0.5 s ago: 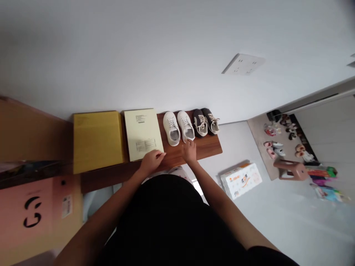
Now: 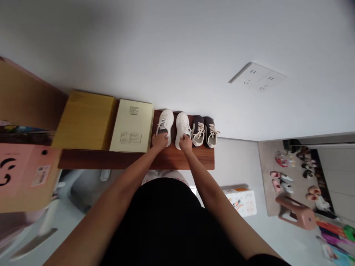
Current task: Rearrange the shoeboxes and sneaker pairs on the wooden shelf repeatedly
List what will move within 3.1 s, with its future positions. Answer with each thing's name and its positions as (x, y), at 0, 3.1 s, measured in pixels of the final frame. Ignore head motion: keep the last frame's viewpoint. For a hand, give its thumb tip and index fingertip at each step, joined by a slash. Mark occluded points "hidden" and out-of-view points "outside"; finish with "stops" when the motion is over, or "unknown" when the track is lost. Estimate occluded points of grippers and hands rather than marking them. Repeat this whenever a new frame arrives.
white sneaker: (183, 129) (181, 136)
left hand: (166, 139)/(167, 136) (142, 164)/(145, 160)
right hand: (181, 140)/(179, 141) (204, 151)/(204, 148)

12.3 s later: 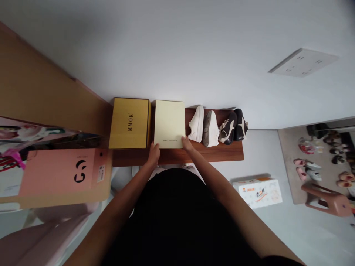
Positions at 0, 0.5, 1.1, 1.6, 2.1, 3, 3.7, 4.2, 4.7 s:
black sneaker with cream laces: (227, 129) (227, 129) (227, 129) (227, 129) (227, 129) (227, 129) (227, 126) (226, 120) (226, 122)
right hand: (181, 135)/(179, 135) (184, 138)/(183, 138) (210, 145)/(213, 142) (208, 143)/(212, 143) (207, 142)/(207, 138) (206, 139)/(206, 137) (235, 137)/(238, 137) (234, 138)/(235, 137) (233, 136)/(232, 135)

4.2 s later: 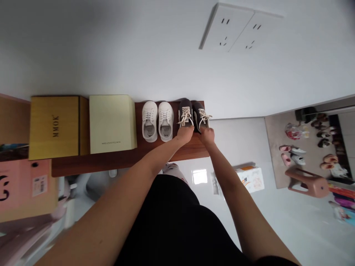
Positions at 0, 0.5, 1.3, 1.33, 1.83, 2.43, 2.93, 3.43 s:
mustard yellow shoebox: (57, 126) (57, 126) (57, 126) (57, 126) (57, 126) (16, 136) (58, 134) (65, 131)
pale cream shoebox: (112, 124) (112, 124) (112, 124) (112, 124) (112, 124) (98, 134) (113, 131) (118, 128)
left hand: (190, 135)/(190, 131) (189, 132)/(191, 132) (125, 175)/(120, 179) (122, 177)/(116, 180) (67, 161)/(67, 166) (20, 161)/(15, 162) (72, 167)/(83, 163) (79, 166)/(91, 160)
right hand: (198, 134)/(200, 133) (196, 132)/(196, 131) (166, 170)/(167, 164) (163, 169)/(164, 163) (118, 155)/(125, 156) (105, 151)/(120, 153) (105, 162)/(104, 162) (113, 162)/(110, 157)

